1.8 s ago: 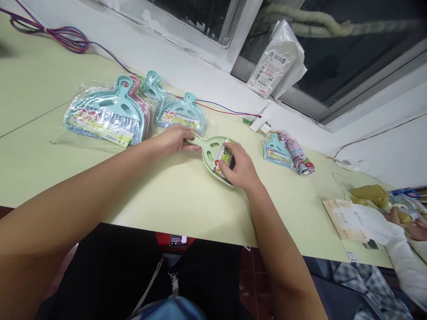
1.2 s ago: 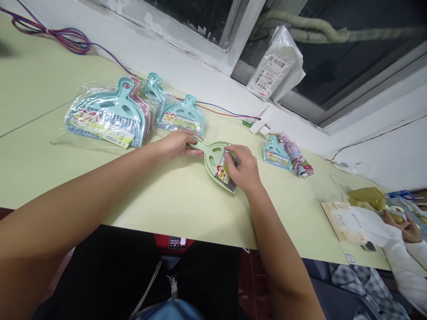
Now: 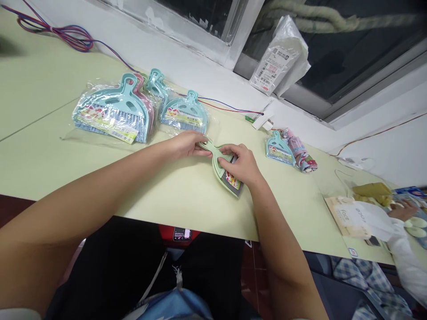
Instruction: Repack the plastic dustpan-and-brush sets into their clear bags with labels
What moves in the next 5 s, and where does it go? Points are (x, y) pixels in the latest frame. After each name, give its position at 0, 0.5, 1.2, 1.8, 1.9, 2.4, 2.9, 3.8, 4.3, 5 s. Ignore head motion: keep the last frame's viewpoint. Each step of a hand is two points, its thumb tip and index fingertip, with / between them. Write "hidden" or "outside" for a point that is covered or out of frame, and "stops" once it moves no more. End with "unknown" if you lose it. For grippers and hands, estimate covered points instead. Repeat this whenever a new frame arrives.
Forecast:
green dustpan and brush set: (224, 167) (230, 167) (230, 169) (227, 171) (226, 171) (226, 172) (226, 173) (228, 173) (225, 177) (220, 175)
colorful paper label of green set: (232, 179) (240, 178) (240, 179) (238, 182) (238, 183) (240, 184) (241, 185) (239, 184) (239, 186) (235, 187)
clear plastic bag of green set: (202, 134) (188, 130) (187, 136) (183, 135) (183, 135) (188, 142) (193, 147) (202, 152) (203, 155) (195, 156)
left hand: (210, 142)/(211, 141) (184, 114)/(184, 117) (201, 142)/(203, 132) (193, 143)/(194, 132) (192, 142)/(194, 133) (202, 155)/(196, 147) (196, 154)/(198, 148) (214, 159)/(218, 160) (219, 161)/(221, 160) (192, 138)/(198, 138)
right hand: (220, 160)/(219, 152) (229, 156)/(227, 149) (229, 158)/(227, 151) (224, 160)/(222, 154) (224, 160)/(222, 154) (224, 161)/(221, 155) (224, 163)/(221, 157) (226, 161)/(224, 154) (223, 162)/(221, 156) (219, 164)/(218, 161)

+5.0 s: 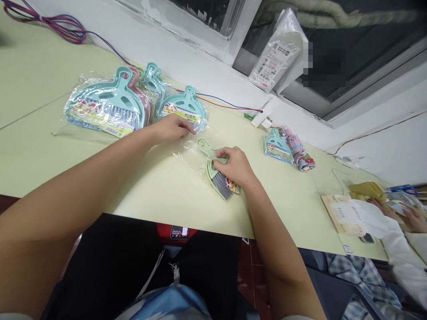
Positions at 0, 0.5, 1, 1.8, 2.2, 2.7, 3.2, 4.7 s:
colorful paper label of green set: (233, 185) (231, 185) (226, 181) (229, 172) (228, 174) (225, 172) (218, 172) (219, 178)
clear plastic bag of green set: (192, 154) (194, 155) (194, 155) (198, 158) (198, 157) (197, 156) (198, 157) (200, 160)
right hand: (217, 162)/(216, 159) (215, 162)/(214, 161) (213, 162)/(215, 162) (234, 156)/(238, 165) (226, 167)/(236, 180) (224, 163)/(231, 179) (220, 161)/(225, 172) (213, 164)/(218, 174)

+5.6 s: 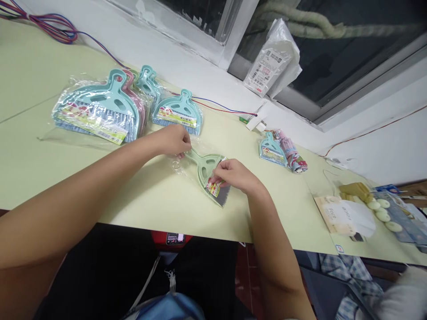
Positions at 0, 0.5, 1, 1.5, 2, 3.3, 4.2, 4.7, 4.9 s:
green dustpan and brush set: (210, 173) (211, 172) (208, 170) (208, 166) (208, 166) (206, 152) (203, 149) (180, 136) (173, 122)
colorful paper label of green set: (214, 185) (214, 183) (213, 179) (213, 169) (214, 168) (212, 153) (209, 151) (182, 142) (173, 131)
clear plastic bag of green set: (197, 164) (199, 164) (200, 164) (202, 164) (204, 165) (206, 155) (205, 154) (183, 142) (174, 128)
right hand: (213, 176)/(215, 179) (213, 176)/(214, 179) (213, 169)/(213, 176) (232, 153)/(230, 158) (222, 158)/(225, 157) (228, 155)/(228, 157) (237, 158)/(237, 159) (241, 156)/(239, 158) (241, 155)/(240, 158)

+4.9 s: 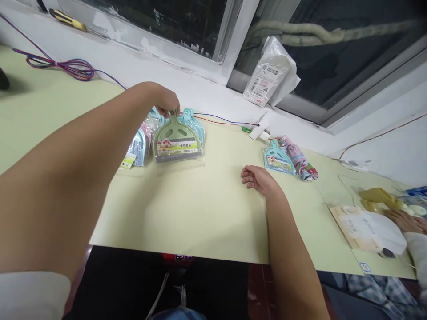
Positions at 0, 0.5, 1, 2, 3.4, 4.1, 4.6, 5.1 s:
blue dustpan and brush set: (278, 157) (278, 157) (278, 157) (276, 162) (221, 188) (221, 188) (221, 166) (221, 165)
colorful paper label of blue set: (280, 164) (280, 164) (280, 164) (279, 172) (220, 195) (225, 196) (230, 173) (228, 170)
clear plastic bag of blue set: (278, 159) (278, 159) (278, 159) (276, 163) (219, 189) (219, 189) (220, 169) (220, 167)
left hand: (176, 114)/(178, 117) (189, 110)/(193, 111) (197, 162)/(194, 164) (202, 168)/(199, 172) (209, 170)/(209, 162) (203, 163)/(202, 160) (195, 149)/(198, 150) (202, 150)/(198, 148)

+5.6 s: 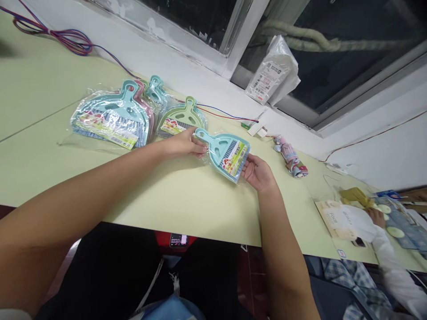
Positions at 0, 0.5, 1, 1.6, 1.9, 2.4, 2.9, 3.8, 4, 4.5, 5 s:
blue dustpan and brush set: (226, 155) (226, 157) (226, 159) (234, 158) (238, 158) (268, 151) (255, 152) (257, 152) (257, 152) (260, 150) (241, 149)
colorful paper label of blue set: (234, 158) (234, 160) (235, 163) (243, 162) (247, 162) (276, 158) (262, 156) (264, 157) (264, 157) (266, 155) (250, 156)
clear plastic bag of blue set: (224, 156) (224, 159) (223, 160) (217, 156) (217, 155) (223, 157) (225, 171) (227, 170) (231, 166) (234, 164) (233, 153)
left hand: (208, 152)/(207, 137) (205, 150)/(205, 143) (200, 150)/(202, 148) (195, 142)/(200, 135) (201, 141)/(202, 135) (201, 151)/(202, 134) (221, 179)/(219, 162) (232, 178)/(229, 158) (236, 175)/(232, 154) (240, 173)/(238, 160) (220, 134)/(221, 144)
right hand: (247, 155)/(240, 154) (245, 155)/(239, 154) (241, 156)/(239, 154) (244, 158)/(245, 154) (249, 158)/(249, 154) (275, 156)/(279, 149) (263, 154)/(265, 150) (265, 155)/(267, 151) (265, 156)/(267, 151) (267, 156)/(269, 150) (251, 153)/(252, 148)

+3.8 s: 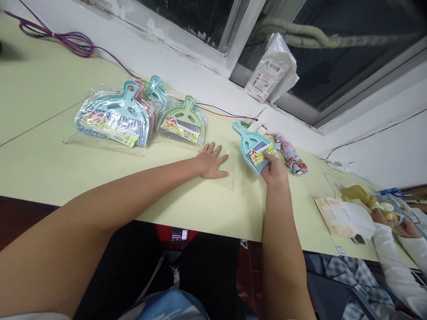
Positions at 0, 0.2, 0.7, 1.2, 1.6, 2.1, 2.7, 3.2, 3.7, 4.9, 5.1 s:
blue dustpan and brush set: (256, 149) (256, 149) (259, 147) (239, 147) (211, 151) (202, 140) (204, 141) (204, 141) (204, 141) (212, 151) (214, 153)
colorful paper label of blue set: (262, 155) (262, 154) (264, 153) (248, 153) (221, 163) (240, 158) (254, 165) (249, 172) (256, 177) (241, 173) hidden
clear plastic bag of blue set: (225, 167) (230, 164) (233, 161) (231, 150) (231, 150) (231, 150) (231, 150) (231, 150) (231, 150) hidden hidden
left hand: (230, 175)/(228, 155) (234, 172)/(231, 152) (239, 170)/(237, 158) (218, 132)/(219, 141) (208, 143)/(206, 142) (195, 133)/(193, 132) (194, 138)/(192, 136) (194, 138)/(193, 137) (195, 138)/(193, 136) (211, 151)/(214, 134) (217, 153)/(221, 139)
right hand: (263, 153)/(265, 148) (264, 153)/(266, 148) (265, 153)/(268, 147) (249, 150)/(250, 146) (225, 158)/(226, 154) (247, 154)/(248, 153) (255, 164)/(266, 155) (247, 169)/(260, 160) (257, 168)/(258, 163) (212, 158)/(209, 146) (215, 156)/(215, 150)

